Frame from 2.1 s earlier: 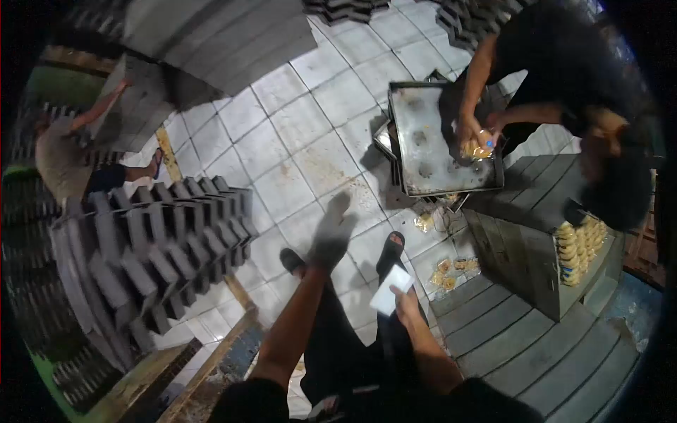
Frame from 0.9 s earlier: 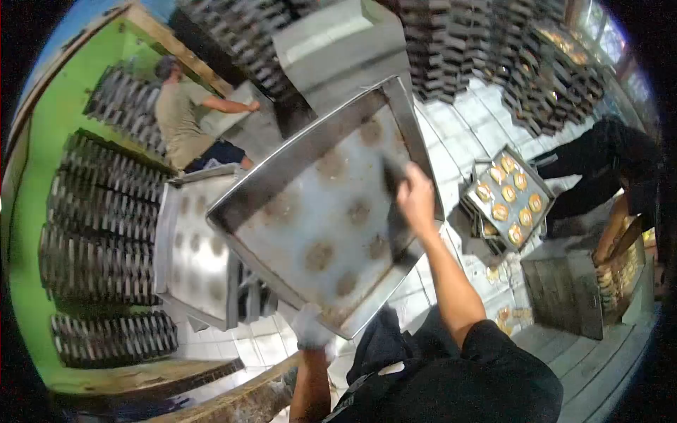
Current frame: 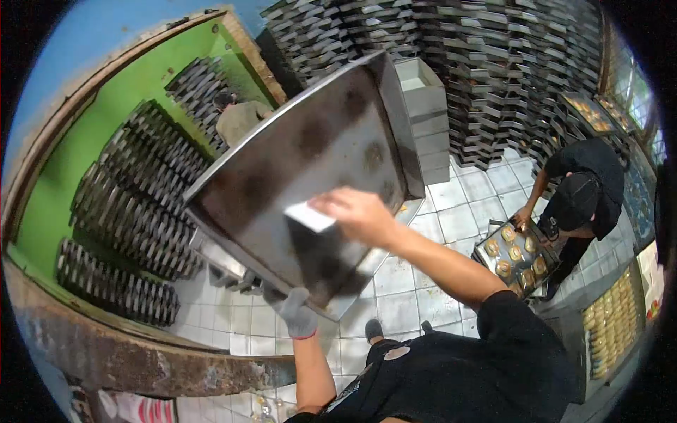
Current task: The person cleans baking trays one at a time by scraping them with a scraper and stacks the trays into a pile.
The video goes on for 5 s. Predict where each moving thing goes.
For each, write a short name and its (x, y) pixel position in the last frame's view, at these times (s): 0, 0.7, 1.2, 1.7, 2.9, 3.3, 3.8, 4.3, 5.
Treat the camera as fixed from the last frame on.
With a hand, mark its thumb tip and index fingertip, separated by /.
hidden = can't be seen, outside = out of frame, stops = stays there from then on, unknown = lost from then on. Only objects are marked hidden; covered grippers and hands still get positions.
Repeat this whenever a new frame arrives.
white plastic scraper: (311, 216) (293, 176) (284, 153) (277, 180) (301, 234) (288, 239) (278, 256) (274, 248) (309, 270)
metal baking tray with brown spots: (312, 180) (357, 176) (242, 202) (217, 219) (233, 218) stops
left hand: (298, 291)/(261, 273) (308, 283)/(274, 264) (235, 272)/(236, 271) (220, 248)/(221, 250) (215, 292)/(213, 296) (210, 273)/(213, 268) (246, 289)/(250, 285) (260, 285)/(263, 282) (247, 283)/(247, 280)
right hand: (339, 210)/(321, 206) (396, 153)/(391, 144) (277, 156)/(282, 150) (273, 180)/(275, 173) (295, 238)/(297, 233) (286, 234)/(289, 233) (276, 260)/(277, 253) (276, 248)/(277, 242) (310, 275)/(313, 269)

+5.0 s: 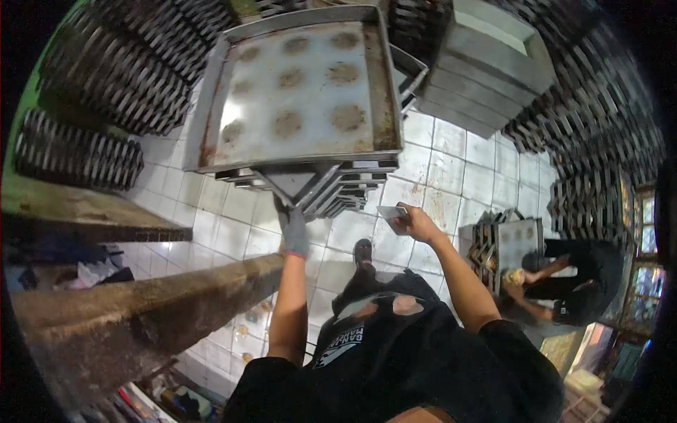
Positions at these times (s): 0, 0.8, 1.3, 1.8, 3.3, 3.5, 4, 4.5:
white plastic scraper: (392, 213) (463, 310) (477, 313) (417, 250) (412, 263) (423, 253) (436, 260) hidden
metal baking tray with brown spots: (518, 252) (518, 252) (514, 251) (420, 228) (402, 235) (403, 236) (422, 229) (501, 229)
left hand: (292, 203)/(287, 194) (506, 266)/(501, 265) (498, 255)/(497, 257) (410, 251)/(404, 244) (388, 252)/(382, 250) (389, 252)/(385, 250) (409, 250)/(403, 245) (515, 293)/(522, 262)
right hand: (395, 222)/(397, 211) (464, 308)/(463, 307) (477, 312)/(475, 309) (421, 252)/(420, 248) (411, 266)/(414, 259) (420, 256)/(423, 255) (436, 262)/(435, 261) (514, 227)/(508, 224)

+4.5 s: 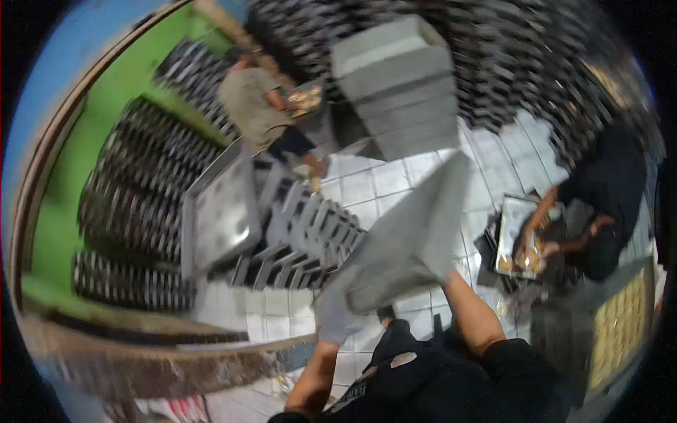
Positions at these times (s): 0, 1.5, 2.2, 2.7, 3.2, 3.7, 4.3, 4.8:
white plastic scraper: hidden (282, 231) (209, 194) (215, 196) (180, 202) (372, 261) (488, 311) (462, 289)
metal baking tray with brown spots: (402, 241) (222, 206) (203, 219) (207, 217) (215, 210) (215, 210) hidden hidden
shiny metal baking tray with faint spots: (521, 238) (521, 238) (521, 238) (521, 238) (521, 238) (521, 238) (525, 243) (448, 265)
left hand: (370, 303)/(354, 271) (177, 251)/(180, 251) (198, 274)/(193, 280) (199, 274)/(195, 280) (192, 272)/(188, 271) (353, 264)/(350, 263) (500, 236)/(497, 235) (414, 291)/(412, 289)
right hand: (414, 232)/(414, 232) (273, 230)/(284, 216) (212, 197)/(202, 188) (221, 202)/(210, 187) (188, 205)/(177, 199) (370, 270)/(371, 262) (489, 311)/(490, 310) (463, 288)/(464, 284)

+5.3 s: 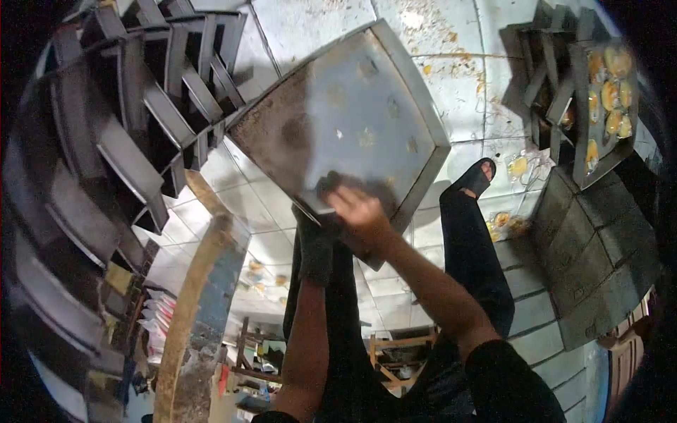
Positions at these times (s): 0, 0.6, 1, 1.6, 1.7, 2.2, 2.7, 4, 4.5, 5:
white plastic scraper: (320, 201) (414, 99) (313, 113) (323, 207) (363, 192) (349, 217) (329, 167) hidden hidden hidden
left hand: (332, 218)/(311, 198) (321, 217)/(296, 199) (327, 221)/(298, 200) (338, 220)/(313, 209) (336, 221)/(311, 208) (314, 221)/(306, 209) (323, 221)/(303, 208) unknown
right hand: (339, 211)/(329, 195) (411, 115)/(415, 103) (311, 124)/(312, 114) (350, 203)/(343, 191) (377, 194)/(375, 181) (360, 227)/(354, 211) (344, 165)/(335, 154) unknown

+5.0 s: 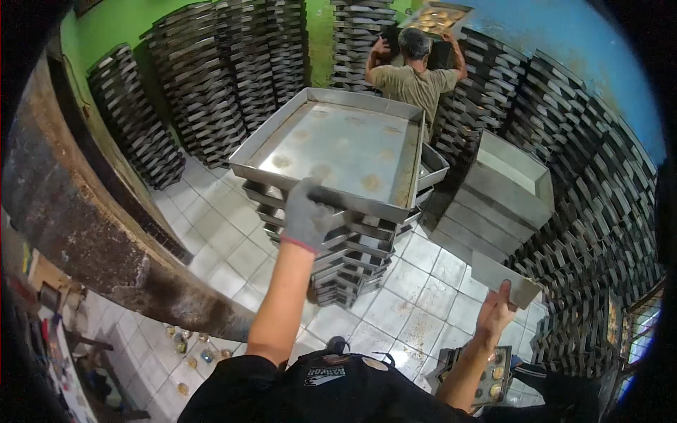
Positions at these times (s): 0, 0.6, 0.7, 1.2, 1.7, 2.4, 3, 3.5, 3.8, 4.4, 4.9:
white plastic scraper: (505, 279) (428, 292) (420, 298) (416, 293) (423, 337) (440, 410) (469, 362) (456, 305) (506, 298) (506, 311) (514, 290)
metal baking tray with dark spots: (493, 375) (493, 375) (493, 375) (493, 375) (493, 375) (476, 377) (474, 339) (477, 275) (487, 274) (500, 299) (490, 307)
left hand: (320, 180)/(324, 182) (385, 288)/(393, 271) (394, 290)/(400, 265) (401, 270)/(402, 271) (412, 316)/(411, 307) (466, 380)/(464, 380) (447, 344)/(447, 343) (423, 311)/(426, 306) (407, 324)/(406, 326) (429, 359)/(425, 322) (433, 361)/(426, 326)
right hand: (507, 285)/(522, 274) (444, 290)/(426, 281) (442, 284)/(421, 275) (430, 285)/(413, 274) (430, 332)/(425, 330) (439, 408)/(438, 408) (467, 371)/(471, 364) (460, 324)/(465, 309) (504, 315)/(512, 300) (513, 321)/(513, 313) (511, 314)/(515, 302)

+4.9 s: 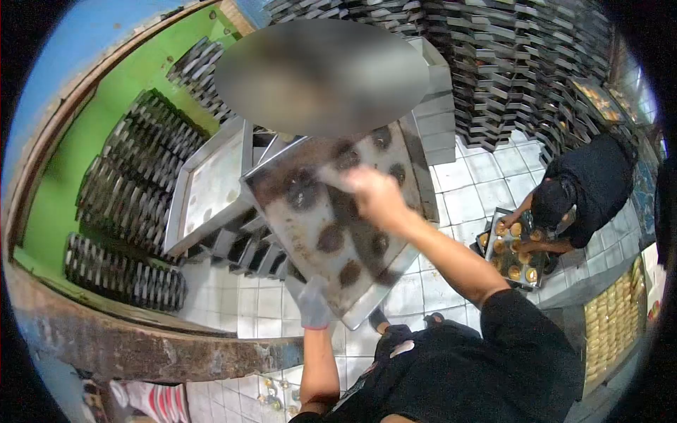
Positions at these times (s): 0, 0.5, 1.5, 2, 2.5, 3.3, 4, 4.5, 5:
white plastic scraper: (334, 178) (376, 179) (406, 173) (442, 126) (372, 136) (238, 171) (225, 210) (231, 202) (226, 203)
shiny metal baking tray with faint spots: (209, 190) (209, 190) (209, 190) (209, 190) (209, 190) (209, 190) (242, 201) (244, 196) (244, 193)
metal baking tray with dark spots: (341, 206) (335, 218) (332, 195) (346, 158) (391, 145) (188, 188) stops
left hand: (322, 282)/(302, 259) (331, 281)/(305, 259) (306, 294)/(313, 295) (332, 270)/(283, 256) (312, 259)/(295, 242) (156, 217)/(158, 218) (167, 246)/(172, 241) (172, 253)/(172, 253) (200, 248)/(206, 239)
right hand: (361, 195)/(347, 185) (391, 189)/(381, 175) (422, 184)/(410, 170) (439, 131)/(437, 119) (431, 116)/(432, 108) (231, 168)/(237, 160) (227, 211)/(225, 204) (231, 207)/(232, 199) (226, 209)/(226, 200)

